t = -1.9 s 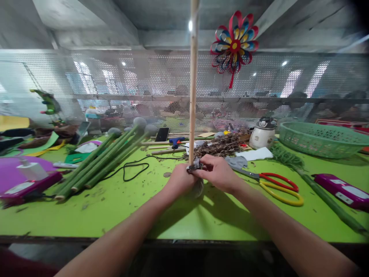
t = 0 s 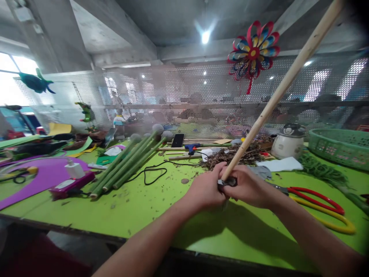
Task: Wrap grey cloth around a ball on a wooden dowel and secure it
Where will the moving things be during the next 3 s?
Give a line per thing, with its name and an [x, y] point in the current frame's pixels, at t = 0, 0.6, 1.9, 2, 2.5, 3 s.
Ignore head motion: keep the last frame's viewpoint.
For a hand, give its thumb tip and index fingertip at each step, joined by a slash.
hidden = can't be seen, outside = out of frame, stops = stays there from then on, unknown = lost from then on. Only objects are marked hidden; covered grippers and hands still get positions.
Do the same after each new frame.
wooden dowel with grey cloth-wrapped ball: [224, 179] [228, 172] [223, 167] [219, 167] [211, 167] [213, 167]
left hand: [225, 193]/[229, 166] [240, 206]/[225, 168] [231, 184]/[227, 182] [229, 183]/[226, 179] [223, 178]/[223, 177] unknown
right hand: [226, 188]/[223, 191] [229, 181]/[223, 179] [219, 172]/[221, 166] [215, 171]/[218, 167] [221, 168]/[221, 180] [222, 165]/[212, 177]

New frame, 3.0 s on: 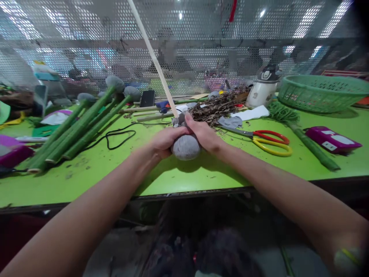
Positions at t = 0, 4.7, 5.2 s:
wooden dowel with grey cloth-wrapped ball: [177, 119] [158, 120] [164, 120]
right hand: [186, 114]/[178, 131] [164, 148]/[159, 120] [169, 148]/[169, 124]

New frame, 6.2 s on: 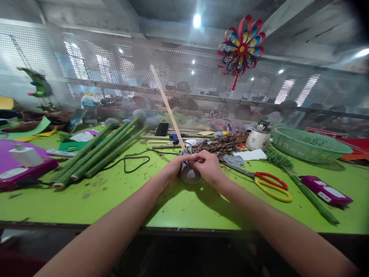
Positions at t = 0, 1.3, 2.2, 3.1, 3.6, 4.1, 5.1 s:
wooden dowel with grey cloth-wrapped ball: [184, 152] [194, 152] [191, 152] [193, 153] [188, 150] [192, 150] [186, 149]
left hand: [196, 157]/[199, 160] [200, 164]/[201, 165] [196, 163]/[197, 166] [199, 161]/[199, 165] [196, 155]/[196, 161] [195, 149]/[199, 161] [191, 146]/[194, 158]
right hand: [191, 163]/[190, 162] [199, 160]/[203, 161] [196, 162]/[199, 166] [202, 156]/[202, 157] [200, 160]/[196, 164] stops

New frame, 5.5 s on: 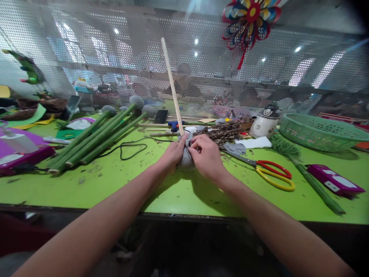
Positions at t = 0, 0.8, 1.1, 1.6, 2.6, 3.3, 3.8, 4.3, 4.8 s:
left hand: [189, 134]/[192, 148] [186, 135]/[190, 146] [188, 138]/[192, 144] [184, 131]/[191, 140] [194, 150]/[198, 147] [194, 148]/[195, 147] [191, 145]/[194, 146] [192, 144]/[192, 146] unknown
right hand: [191, 147]/[192, 153] [193, 143]/[194, 147] [192, 143]/[193, 147] [192, 141]/[193, 146] [198, 139]/[197, 142] [199, 142]/[198, 146] [200, 139]/[200, 143] [193, 145]/[199, 148] [191, 145]/[199, 147]

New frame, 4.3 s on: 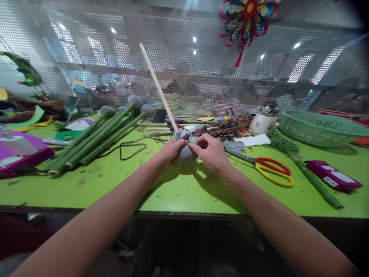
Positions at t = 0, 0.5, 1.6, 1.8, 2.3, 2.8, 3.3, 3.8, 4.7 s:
wooden dowel with grey cloth-wrapped ball: [178, 133] [178, 134] [187, 138] [188, 136] [191, 138] stops
right hand: [191, 144]/[198, 147] [189, 143]/[197, 145] [187, 146]/[193, 148] [187, 147]/[195, 149] [186, 148]/[192, 146] [187, 145]/[189, 148] [194, 144]/[195, 148] [199, 153]/[200, 150] [191, 144]/[189, 147]

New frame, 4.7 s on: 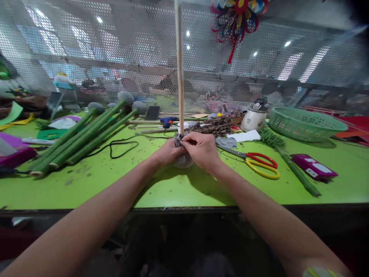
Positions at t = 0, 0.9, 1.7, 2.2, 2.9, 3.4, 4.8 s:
wooden dowel with grey cloth-wrapped ball: [182, 136] [182, 140] [183, 142] [183, 145] [167, 140] [164, 139] [171, 140]
left hand: [191, 148]/[189, 150] [191, 149]/[191, 151] [193, 151]/[193, 150] [192, 156]/[192, 160] [181, 147]/[183, 146] [178, 148]/[179, 149] [176, 154]/[182, 146]
right hand: [183, 141]/[181, 144] [188, 136]/[183, 147] [190, 133]/[183, 149] [187, 136]/[189, 154] [178, 139]/[174, 143] [172, 157]/[168, 141] [182, 147]/[178, 154]

